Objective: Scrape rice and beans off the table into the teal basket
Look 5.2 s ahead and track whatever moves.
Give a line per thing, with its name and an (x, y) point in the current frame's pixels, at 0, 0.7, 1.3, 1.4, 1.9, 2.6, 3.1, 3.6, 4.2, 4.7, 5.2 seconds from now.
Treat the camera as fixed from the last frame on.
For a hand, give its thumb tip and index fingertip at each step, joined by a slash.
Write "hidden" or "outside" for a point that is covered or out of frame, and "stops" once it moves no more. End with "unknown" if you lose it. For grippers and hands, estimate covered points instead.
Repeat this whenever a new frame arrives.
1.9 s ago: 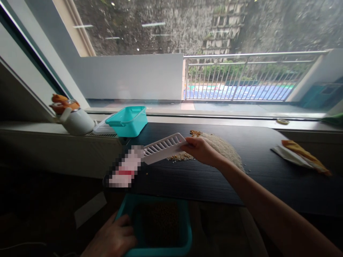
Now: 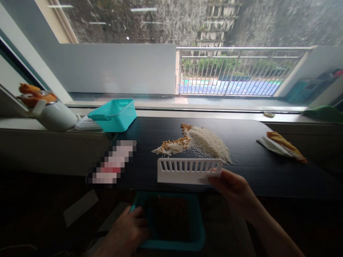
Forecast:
white slotted plastic scraper: (189, 171) (204, 145) (197, 153) (192, 155) (198, 151) (180, 146) (180, 171) (177, 139) (175, 143) (174, 145) (176, 166)
teal plastic basket: (168, 220) (167, 219) (167, 222) (167, 222) (160, 217) (159, 217) (156, 215) stops
left hand: (137, 249)/(141, 247) (137, 239)/(146, 238) (139, 238)/(149, 235) (141, 236)/(149, 236) (134, 235)/(142, 240) (132, 233)/(138, 238) (130, 233)/(136, 237) (127, 234)/(137, 236) (129, 231)/(138, 234) (128, 232)/(137, 236) (132, 228)/(135, 233)
right hand: (209, 180)/(204, 175) (218, 155)/(216, 152) (215, 163)/(212, 158) (210, 164)/(206, 161) (213, 164)/(211, 159) (199, 152)/(196, 153) (200, 174)/(195, 171) (192, 147)/(189, 147) (192, 150)/(189, 150) (192, 152)/(189, 153) (198, 170)/(193, 166)

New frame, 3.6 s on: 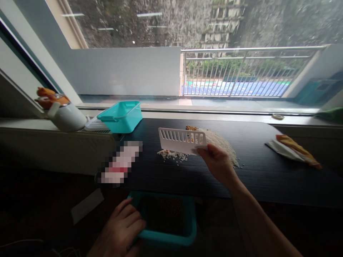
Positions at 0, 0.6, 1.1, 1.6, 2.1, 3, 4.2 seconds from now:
white slotted plastic scraper: (183, 141) (180, 145) (180, 147) (182, 168) (184, 144) (174, 167) (190, 145)
left hand: (134, 235)/(143, 238) (135, 232)/(144, 235) (134, 233)/(143, 237) (138, 229)/(142, 234) (133, 232)/(141, 237) (139, 229)/(143, 234) (134, 232)/(144, 236)
right hand: (198, 149)/(195, 150) (198, 152)/(195, 152) (198, 154)/(195, 155) (204, 172)/(199, 169) (202, 153)/(199, 154) (196, 174)/(191, 172) (206, 153)/(204, 153)

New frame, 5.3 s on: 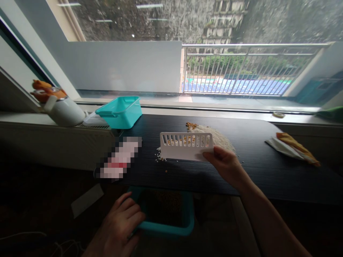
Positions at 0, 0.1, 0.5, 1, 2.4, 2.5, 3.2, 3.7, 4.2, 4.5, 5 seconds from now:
white slotted plastic scraper: (186, 146) (187, 147) (191, 156) (196, 150) (186, 123) (186, 123) (188, 130) (190, 134) (192, 140) (192, 143) (176, 154)
right hand: (203, 154)/(200, 154) (204, 155)/(201, 153) (208, 166)/(204, 162) (213, 160)/(210, 156) (199, 127)/(198, 126) (198, 128)/(197, 127) (205, 135)/(202, 131) (207, 140)/(204, 137) (208, 144)/(205, 141) (210, 149)/(206, 147) (194, 162)/(191, 159)

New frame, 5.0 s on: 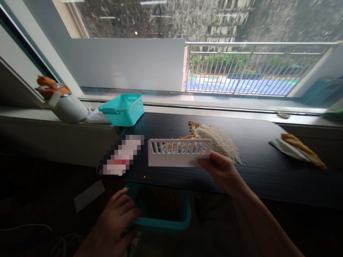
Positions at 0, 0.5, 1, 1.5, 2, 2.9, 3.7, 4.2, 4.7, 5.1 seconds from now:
white slotted plastic scraper: (179, 152) (193, 141) (197, 139) (191, 140) (199, 152) (183, 161) (184, 138) (180, 146) (182, 167) (193, 139)
right hand: (197, 161)/(193, 157) (210, 150)/(207, 147) (212, 147)/(209, 143) (206, 146)/(204, 144) (217, 159)/(214, 155) (203, 167)/(199, 165) (200, 145)/(197, 143) (198, 152)/(194, 150) (204, 169)/(199, 167) (208, 146)/(205, 143)

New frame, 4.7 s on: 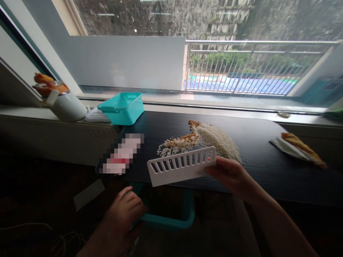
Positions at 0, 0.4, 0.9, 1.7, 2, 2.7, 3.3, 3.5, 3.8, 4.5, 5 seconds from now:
white slotted plastic scraper: (182, 166) (193, 138) (190, 143) (189, 158) (196, 147) (190, 130) (191, 134) (190, 137) (191, 139) (194, 141) (197, 145)
right hand: (204, 169)/(199, 166) (208, 146)/(205, 143) (207, 150)/(204, 148) (209, 165)/(203, 160) (212, 157)/(209, 154) (205, 139)/(202, 136) (207, 140)/(203, 139) (206, 143)/(203, 142) (208, 146)/(205, 145) (211, 149)/(206, 145) (214, 153)/(210, 149)

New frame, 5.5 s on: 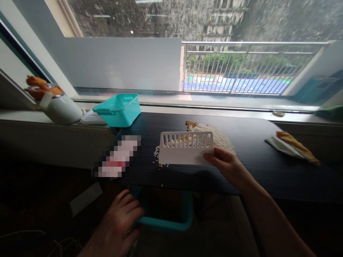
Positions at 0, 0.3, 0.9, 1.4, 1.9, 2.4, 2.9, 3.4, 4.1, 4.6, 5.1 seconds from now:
white slotted plastic scraper: (186, 148) (187, 151) (187, 164) (181, 170) (186, 136) (187, 142) (190, 142) (190, 146) (189, 151) (198, 166) (194, 137)
teal plastic basket: (160, 207) (161, 207) (161, 207) (161, 207) (158, 208) (159, 209) (153, 211) (158, 214) (158, 213) stops
left hand: (136, 218)/(143, 224) (137, 216)/(144, 223) (138, 217)/(144, 223) (139, 216)/(144, 222) (133, 222)/(150, 217) (141, 220)/(152, 219) (138, 222)/(152, 215) (141, 228)/(151, 227) (140, 224)/(154, 225) (144, 223)/(155, 222) (138, 225)/(154, 220)
right hand: (204, 155)/(200, 152) (206, 158)/(200, 151) (207, 171)/(201, 164) (201, 175)/(195, 171) (201, 144)/(198, 142) (203, 148)/(200, 145) (205, 149)/(202, 146) (208, 153)/(203, 150) (207, 158)/(202, 153) (217, 173)/(212, 166) (208, 144)/(206, 140)

